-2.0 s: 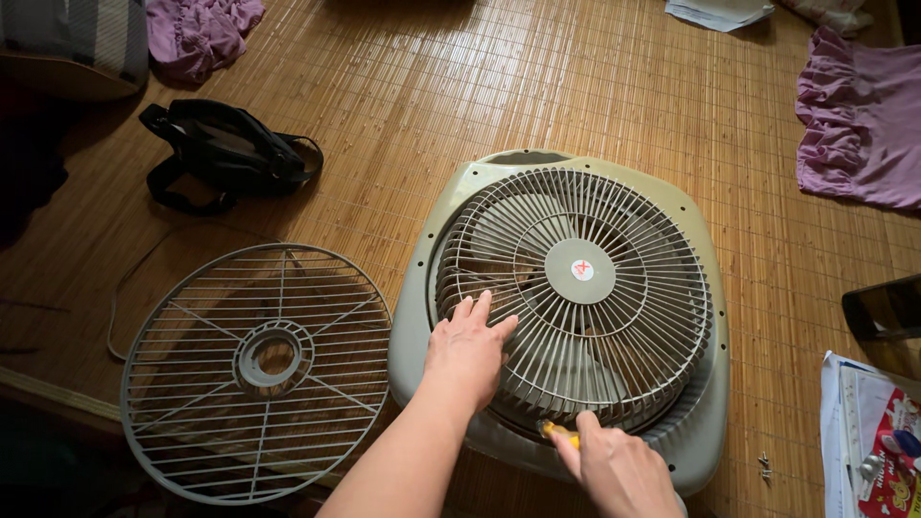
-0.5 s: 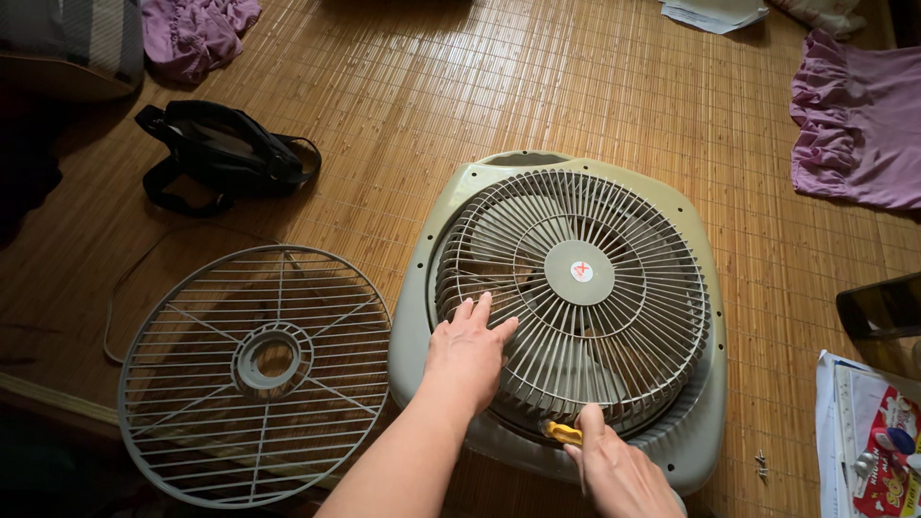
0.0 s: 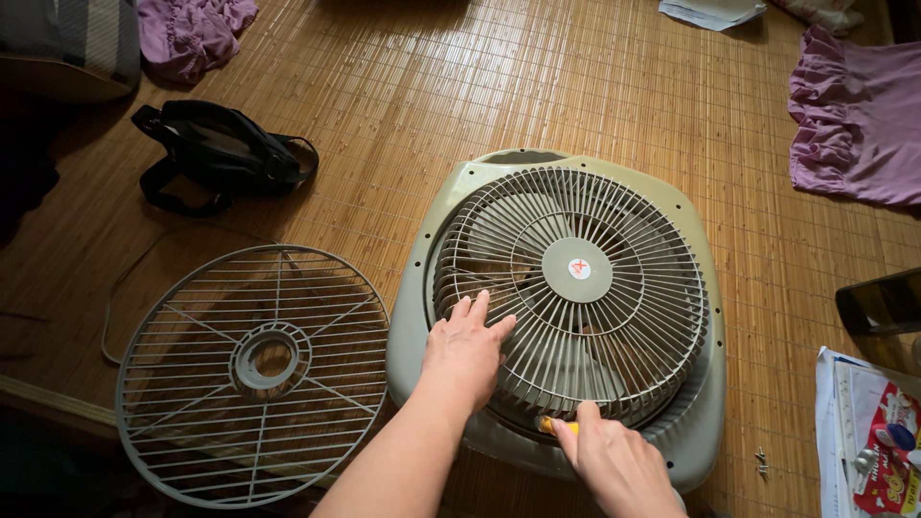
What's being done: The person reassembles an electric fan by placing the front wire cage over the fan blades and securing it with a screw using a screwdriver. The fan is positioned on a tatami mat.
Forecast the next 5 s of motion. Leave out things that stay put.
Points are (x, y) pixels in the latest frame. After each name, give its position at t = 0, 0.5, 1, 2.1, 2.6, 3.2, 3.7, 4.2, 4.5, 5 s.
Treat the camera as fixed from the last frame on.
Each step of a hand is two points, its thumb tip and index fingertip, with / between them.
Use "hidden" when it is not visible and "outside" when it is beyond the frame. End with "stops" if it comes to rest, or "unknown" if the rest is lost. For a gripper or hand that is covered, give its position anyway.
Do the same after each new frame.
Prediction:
right hand: (560, 428)/(591, 425) (550, 412)/(574, 416) (559, 444)/(564, 411) (566, 419)/(588, 434) (553, 429)/(559, 406) (555, 431)/(589, 435) (569, 414)/(579, 431) (555, 412)/(575, 420) (569, 446)/(586, 417) (554, 425)/(588, 442)

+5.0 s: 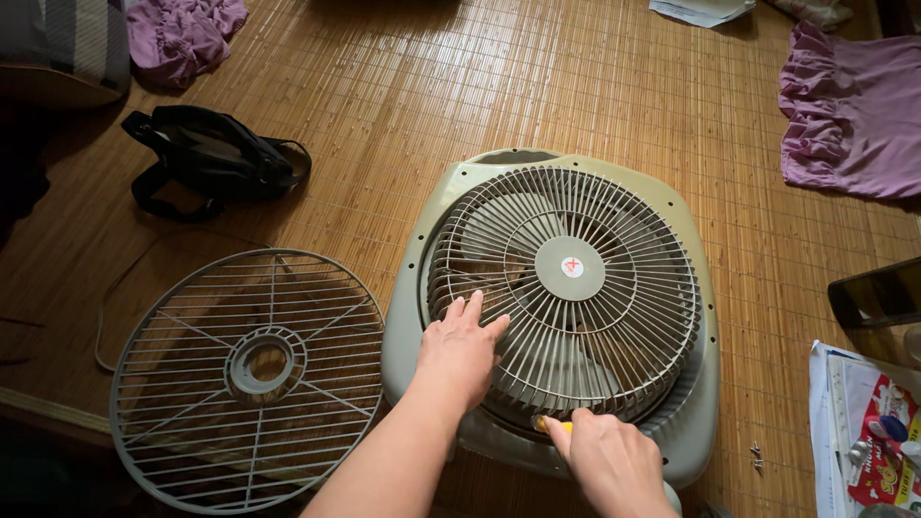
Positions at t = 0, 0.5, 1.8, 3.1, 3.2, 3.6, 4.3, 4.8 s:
right hand: (549, 425)/(584, 441) (564, 404)/(587, 436) (551, 431)/(580, 425) (573, 422)/(581, 457) (568, 420)/(584, 449) (589, 445)/(581, 420) (552, 431)/(576, 432) (563, 422)/(560, 455)

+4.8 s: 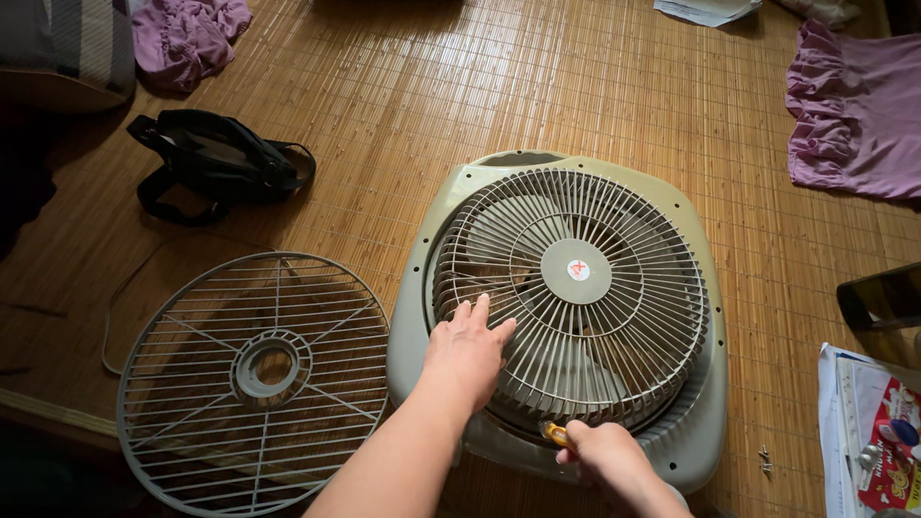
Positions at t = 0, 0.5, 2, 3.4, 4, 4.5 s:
yellow-handled screwdriver: (563, 436) (572, 444) (569, 449) (563, 434) (631, 445) (642, 465)
left hand: (494, 362)/(511, 321) (487, 361)/(511, 322) (491, 365)/(511, 324) (484, 365)/(512, 324) (519, 411)/(500, 336) (525, 399)/(507, 343)
right hand: (571, 427)/(567, 461) (569, 445)/(596, 439) (582, 429)/(571, 477) (547, 430)/(581, 439) (632, 445)/(642, 439) (654, 465)/(665, 455)

